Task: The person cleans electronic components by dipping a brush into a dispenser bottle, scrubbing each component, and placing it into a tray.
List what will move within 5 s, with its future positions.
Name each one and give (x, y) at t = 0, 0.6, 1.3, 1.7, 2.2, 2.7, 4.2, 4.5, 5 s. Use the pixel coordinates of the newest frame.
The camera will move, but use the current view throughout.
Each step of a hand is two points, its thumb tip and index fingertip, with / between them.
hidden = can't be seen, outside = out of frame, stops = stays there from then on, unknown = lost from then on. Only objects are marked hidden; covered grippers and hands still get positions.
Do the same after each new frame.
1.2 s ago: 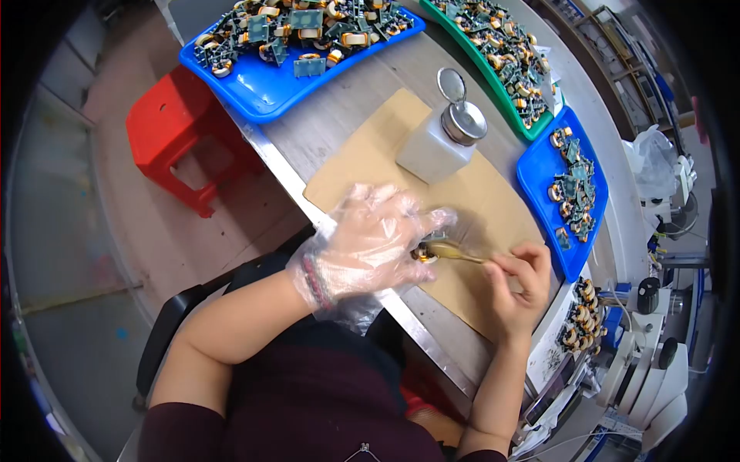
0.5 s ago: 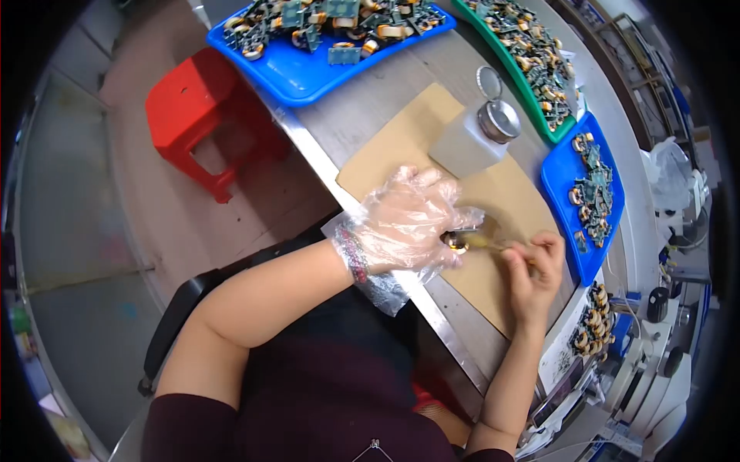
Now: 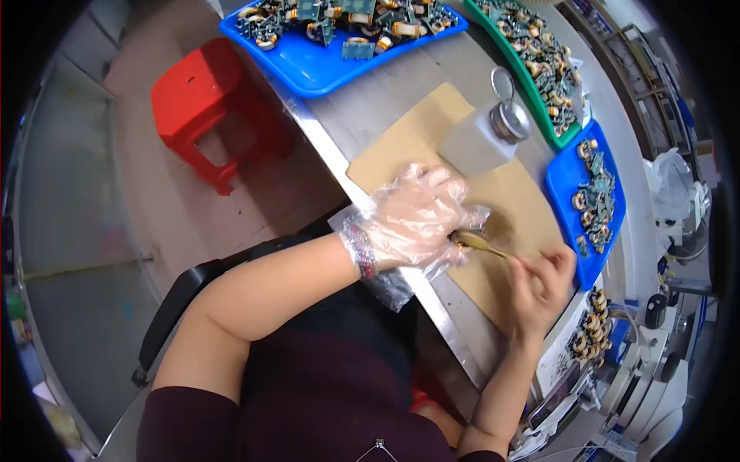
yellow-handled brush: (506, 255) (519, 250) (537, 259) (520, 257) (503, 256) (555, 256) hidden hidden hidden
left hand: (462, 260)/(480, 219) (462, 259)/(481, 216) (461, 254)/(481, 209) (461, 257)/(480, 215) (461, 254)/(480, 212) (462, 256)/(481, 212) (460, 276)/(486, 191) stops
right hand: (514, 260)/(524, 260) (518, 254)/(525, 255) (532, 261)/(538, 264) (515, 263)/(523, 263) (523, 261)/(529, 265) (554, 261)/(557, 263) unknown

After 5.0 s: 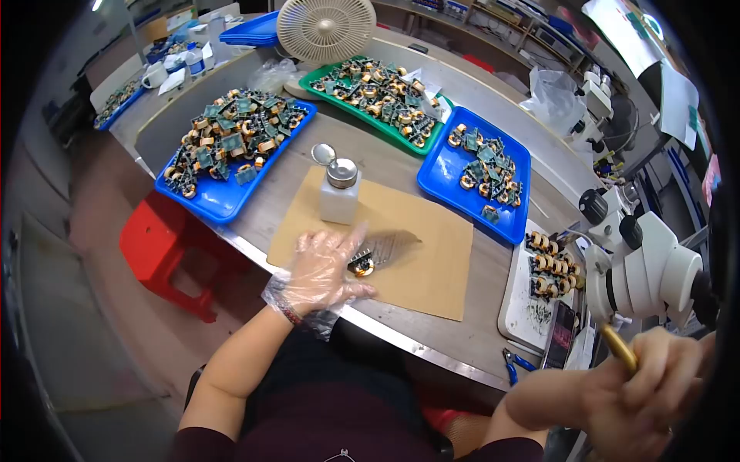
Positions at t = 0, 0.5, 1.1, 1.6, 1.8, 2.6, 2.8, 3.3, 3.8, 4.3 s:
yellow-handled brush: (621, 350) (580, 358) (540, 311) (475, 247) (376, 264) (486, 253) (471, 239) (482, 250) stops
green circuit board with copper coil: (362, 263) (362, 263) (362, 263) (362, 263) (362, 263) (474, 248) (454, 221) (457, 207) (460, 195) (460, 195)
left hand: (372, 294)/(361, 228) (371, 293)/(360, 224) (371, 295)/(355, 223) (364, 291)/(353, 220) (334, 283)/(334, 217) (330, 273)/(324, 218) (330, 271)/(324, 218) (244, 192)/(242, 166) (237, 179)/(241, 165) (245, 185)/(231, 180)

